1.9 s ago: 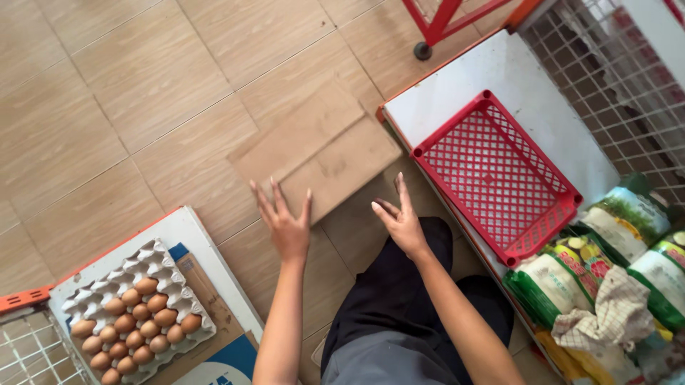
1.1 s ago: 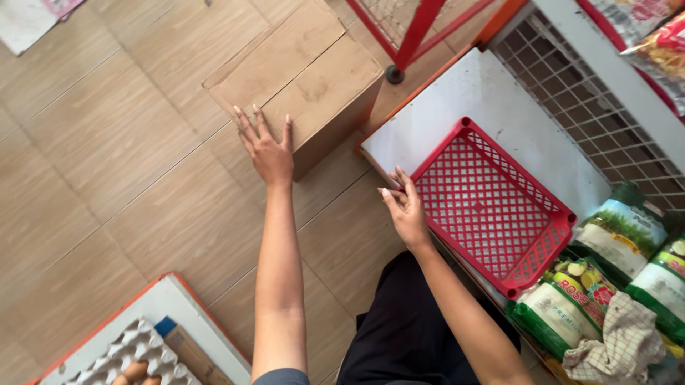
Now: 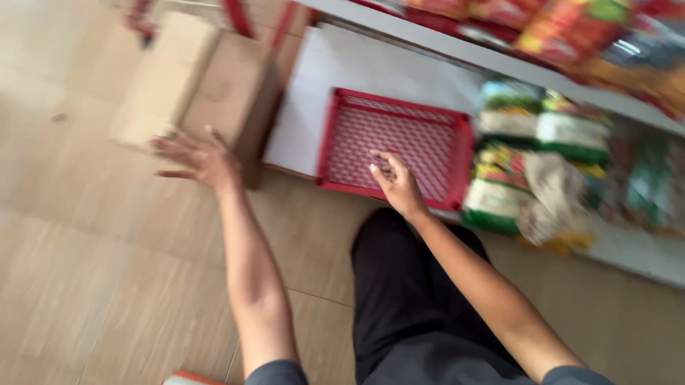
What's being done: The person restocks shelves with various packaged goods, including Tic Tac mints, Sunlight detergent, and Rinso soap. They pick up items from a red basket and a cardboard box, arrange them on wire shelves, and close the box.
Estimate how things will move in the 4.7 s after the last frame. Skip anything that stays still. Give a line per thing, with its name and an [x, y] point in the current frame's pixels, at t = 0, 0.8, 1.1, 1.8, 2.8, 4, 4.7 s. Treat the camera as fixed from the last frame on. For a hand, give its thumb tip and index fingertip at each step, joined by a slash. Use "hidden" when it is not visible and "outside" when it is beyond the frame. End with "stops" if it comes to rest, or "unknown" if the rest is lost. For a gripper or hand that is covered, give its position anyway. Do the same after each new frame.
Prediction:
red plastic lattice basket: [396, 150] [395, 151] [402, 155] [443, 204] [432, 254] [137, 318] hidden
checkered cloth: [552, 195] [552, 195] [561, 205] [611, 200] [510, 236] [236, 305] hidden
left hand: [207, 124]/[164, 124] [404, 204]/[410, 184] [412, 208]/[415, 197] [477, 288]/[488, 269] outside/[497, 384] outside unknown
right hand: [374, 170]/[374, 156] [567, 216]/[637, 197] [599, 220]/[627, 205] [683, 256]/outside [624, 296]/[616, 281] outside/[242, 376] unknown

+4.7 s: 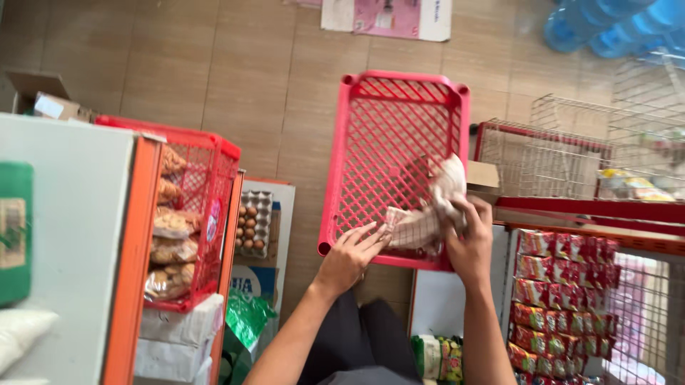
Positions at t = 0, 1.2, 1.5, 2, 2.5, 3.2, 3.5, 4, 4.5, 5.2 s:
red plastic lattice basket: [396, 169] outside outside outside outside outside outside outside outside outside
checkered cloth: [430, 214] outside outside outside outside outside outside outside outside outside
left hand: [368, 255]/[386, 234] outside outside outside outside outside outside outside outside outside
right hand: [446, 220]/[454, 200] outside outside outside outside outside outside outside outside outside

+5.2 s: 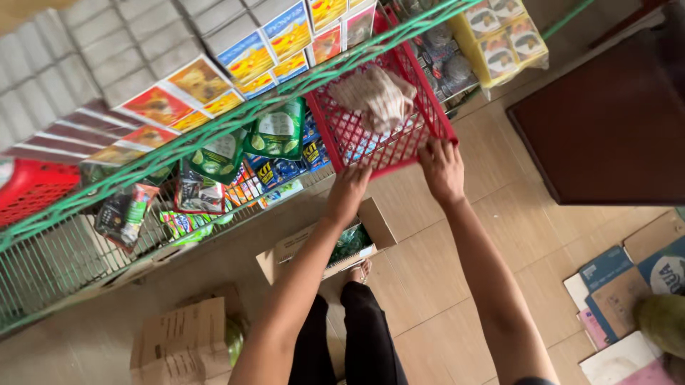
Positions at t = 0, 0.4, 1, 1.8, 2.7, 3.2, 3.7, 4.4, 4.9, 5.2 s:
red plastic lattice basket: [375, 102] [380, 108] [387, 134] stops
printed cardboard box of green pouches: [330, 246] [330, 246] [330, 246] [337, 245] [364, 220] [366, 220] [355, 231] [347, 224] stops
left hand: [363, 180]/[370, 164] [347, 201]/[345, 183] [299, 262]/[301, 248] [317, 253]/[314, 223] [346, 224]/[339, 197] [349, 224]/[342, 201] [320, 240]/[320, 227] [262, 276]/[249, 268] [201, 201]/[192, 193] [181, 173]/[173, 166]
right hand: [421, 158]/[422, 148] [414, 150]/[416, 134] [363, 265]/[380, 253] [328, 252]/[358, 262] [355, 225]/[388, 233] [356, 225]/[390, 233] [351, 231]/[368, 230] [335, 242]/[352, 239] [247, 213]/[240, 207] [227, 99]/[230, 80]

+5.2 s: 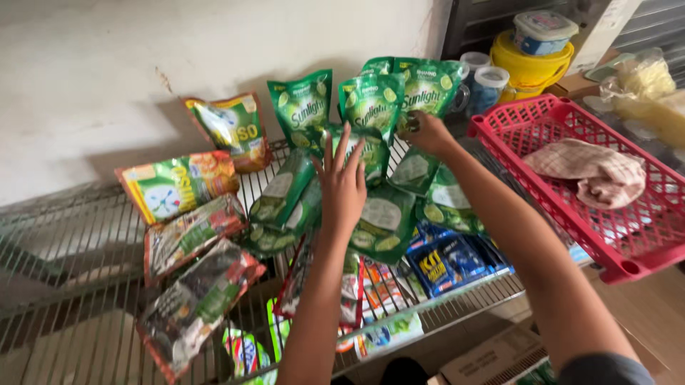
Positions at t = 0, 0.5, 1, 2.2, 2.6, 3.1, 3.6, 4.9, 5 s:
green Sunlight pouch: [414, 171] [414, 171] [417, 163] [435, 119] [436, 113] [424, 121] stops
green Sunlight pouch: [452, 201] [452, 201] [452, 201] [452, 201] [452, 201] [451, 202] [455, 141] [433, 136] [433, 136]
green Sunlight pouch: [355, 153] [357, 152] [355, 155] [365, 148] [366, 145] [364, 154] [364, 154] [364, 157] [378, 145]
left hand: [362, 164]/[364, 142] [360, 181]/[368, 153] [363, 182]/[368, 153] [364, 189]/[371, 158] [362, 187]/[371, 160] [411, 199]/[417, 183] [416, 206]/[416, 186] [354, 178]/[335, 155] [352, 178]/[334, 156]
right hand: [401, 132]/[407, 117] [429, 131]/[405, 112] [438, 162]/[430, 155] [417, 155]/[446, 131] [422, 147]/[449, 130] [455, 251]/[443, 214] [469, 110]/[466, 104] [377, 126]/[371, 121] [399, 116]/[393, 106]

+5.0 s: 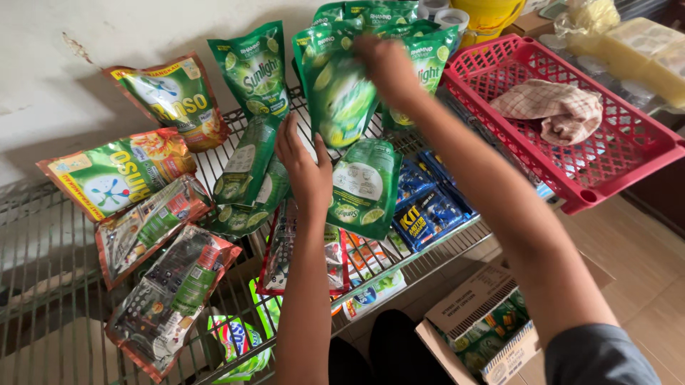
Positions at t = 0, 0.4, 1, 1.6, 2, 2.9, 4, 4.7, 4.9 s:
green Sunlight pouch: [340, 98] [425, 109] [429, 103] [431, 101] [440, 96] stops
green Sunlight pouch: [362, 188] [362, 188] [362, 188] [362, 188] [354, 183] [340, 88] [332, 97] [330, 137] [330, 137]
left hand: [317, 137]/[293, 113] [326, 139]/[310, 120] [328, 140]/[315, 121] [314, 139]/[303, 123] [302, 135]/[301, 126] [316, 138]/[314, 128] [269, 145]/[260, 130] [213, 171]/[212, 162] [214, 132]/[213, 120]
right hand: [359, 62]/[352, 51] [440, 69]/[440, 58] [450, 71]/[446, 59] [395, 113]/[413, 78] [366, 222]/[350, 209] [361, 50]/[352, 43] [337, 102]/[339, 78] [338, 173]/[342, 153] [325, 173]/[321, 135]

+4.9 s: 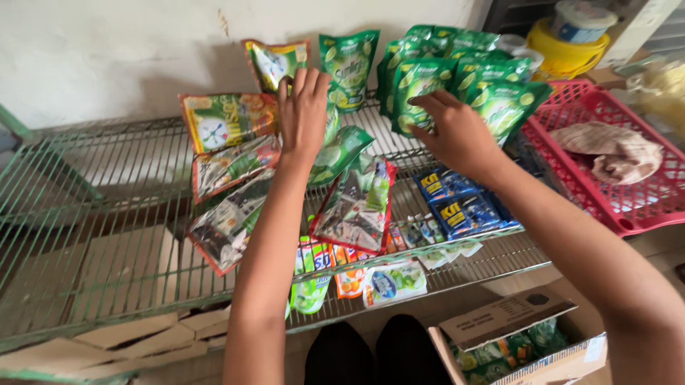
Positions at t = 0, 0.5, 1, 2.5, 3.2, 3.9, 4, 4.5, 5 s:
green Sunlight pouch: [326, 120] [406, 151] [431, 90] [437, 106] [457, 83] stops
green Sunlight pouch: [337, 155] [337, 155] [337, 155] [337, 155] [350, 127] [442, 128] [443, 130] [448, 127] [450, 125]
left hand: [324, 91]/[326, 81] [398, 85]/[402, 51] [401, 107]/[396, 110] [379, 120]/[376, 111] [338, 160]/[295, 130] [414, 143]/[407, 137] [412, 152]/[404, 138] [411, 155]/[417, 141] [417, 158]/[419, 150]
right hand: [403, 129]/[407, 100] [409, 111]/[412, 111] [467, 60]/[461, 59] [443, 81]/[446, 70] [370, 107]/[369, 98] [477, 103]/[471, 102] [477, 110]/[471, 109] [454, 163]/[456, 157] [474, 148]/[471, 145]

